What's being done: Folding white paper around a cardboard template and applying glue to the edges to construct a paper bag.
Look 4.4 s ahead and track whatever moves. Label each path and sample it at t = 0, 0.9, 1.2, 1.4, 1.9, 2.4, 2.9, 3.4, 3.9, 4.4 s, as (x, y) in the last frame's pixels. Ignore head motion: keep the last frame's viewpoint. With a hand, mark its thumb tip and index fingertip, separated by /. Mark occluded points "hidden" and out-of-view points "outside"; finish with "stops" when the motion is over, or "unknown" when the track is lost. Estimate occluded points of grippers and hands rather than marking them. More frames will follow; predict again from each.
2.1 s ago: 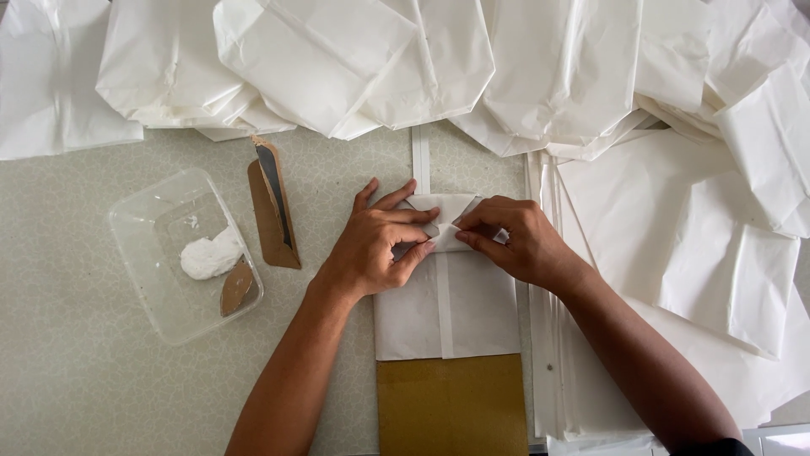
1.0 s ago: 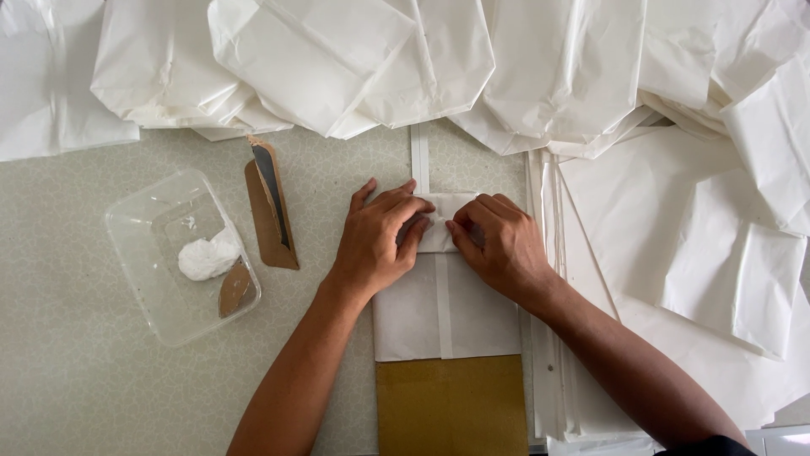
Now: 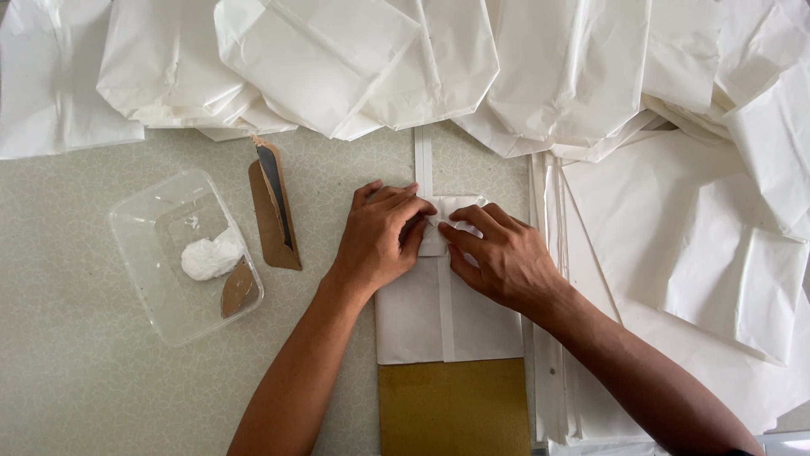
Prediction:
small cardboard glue spreader: (238, 289) (238, 289) (238, 289) (238, 289) (238, 289) (228, 295) (200, 260) (183, 259) (378, 221) (468, 266)
left hand: (425, 221)/(435, 213) (421, 220)/(432, 209) (420, 221)/(432, 209) (419, 220)/(431, 208) (432, 233)/(436, 229) (435, 230)/(430, 227) (431, 228)/(429, 230) (439, 227)/(438, 225) (433, 259)/(421, 229) (430, 264)/(430, 229)
right hand: (453, 243)/(448, 236) (453, 233)/(446, 217) (447, 226)/(444, 218) (446, 226)/(447, 225) (445, 282)/(442, 258) (253, 296)/(240, 292) (201, 249)/(197, 254) (186, 264)/(166, 272) (395, 229)/(397, 215) (458, 257)/(445, 237)

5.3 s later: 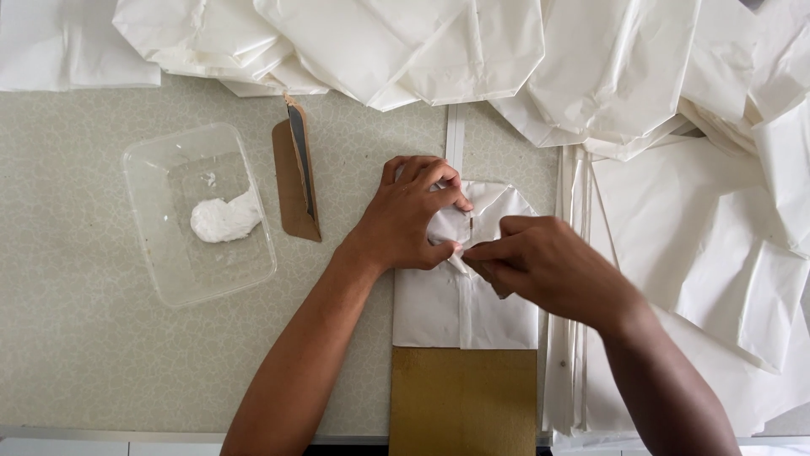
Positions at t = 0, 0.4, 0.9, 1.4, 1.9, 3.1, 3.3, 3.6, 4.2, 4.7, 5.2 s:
small cardboard glue spreader: (494, 275) (507, 312) (499, 311) (497, 300) (320, 223) (249, 256) stops
left hand: (451, 248)/(460, 213) (453, 250)/(461, 215) (453, 250)/(459, 214) (450, 248)/(460, 215) (446, 228)/(458, 209) (440, 241)/(462, 216) (447, 226)/(459, 218) (464, 264)/(464, 219) (462, 231)/(457, 221) (458, 209)/(464, 205) (451, 221)/(463, 224)
right hand: (477, 268)/(464, 269) (487, 300)/(473, 308) (479, 299)/(457, 309) (483, 290)/(458, 292) (335, 237)/(327, 223) (505, 258)/(478, 219) (492, 246)/(477, 227) (484, 226)/(483, 230) (488, 217)/(491, 224) (487, 219)/(497, 216) (486, 218)/(481, 211)

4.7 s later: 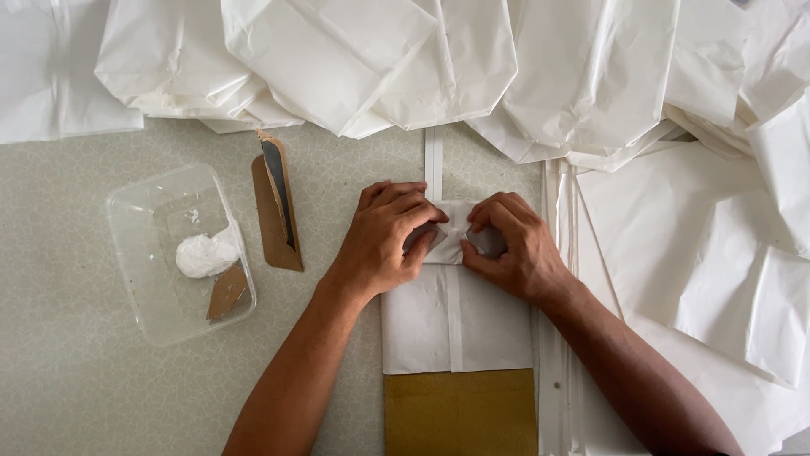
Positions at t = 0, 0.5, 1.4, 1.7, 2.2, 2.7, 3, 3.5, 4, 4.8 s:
left hand: (435, 232)/(441, 227) (428, 245)/(441, 246) (424, 256)/(434, 244) (425, 257)/(433, 246) (425, 256)/(435, 240) (438, 264)/(438, 238) (442, 244)/(438, 235) (444, 218)/(440, 218) (437, 210)/(421, 214) (433, 218)/(427, 230)
right hand: (465, 240)/(476, 236) (464, 240)/(459, 232) (466, 246)/(467, 242) (470, 245)/(461, 234) (467, 247)/(452, 234) (456, 264)/(452, 235) (462, 242)/(455, 232) (472, 217)/(471, 213) (465, 225)/(465, 210) (462, 225)/(461, 208)

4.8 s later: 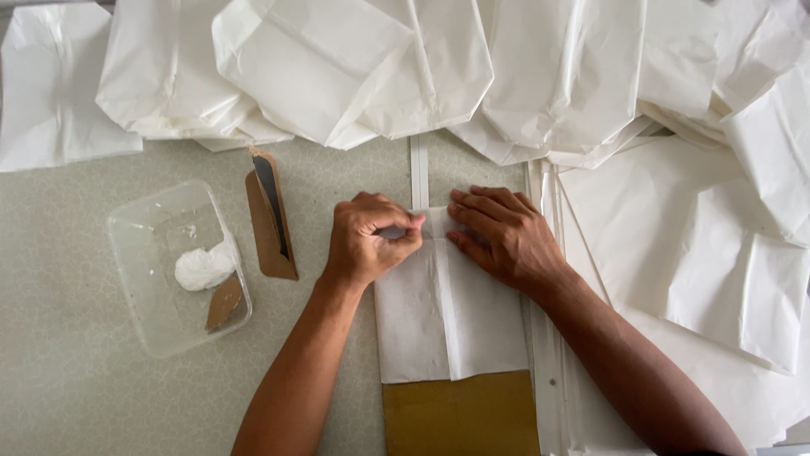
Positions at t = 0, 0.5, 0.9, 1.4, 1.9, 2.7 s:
white paper bag: (451, 294) (452, 301) (451, 313) (450, 297) (447, 292) (430, 284)
left hand: (421, 222)/(416, 234) (446, 235)/(429, 208) (441, 220)/(427, 241) (430, 211)/(422, 235) (440, 229)/(413, 242) (410, 205)/(410, 228)
right hand: (450, 228)/(449, 212) (454, 241)/(468, 206) (454, 248)/(450, 213) (443, 208)/(449, 219) (462, 213)/(469, 228) (447, 198)/(443, 187)

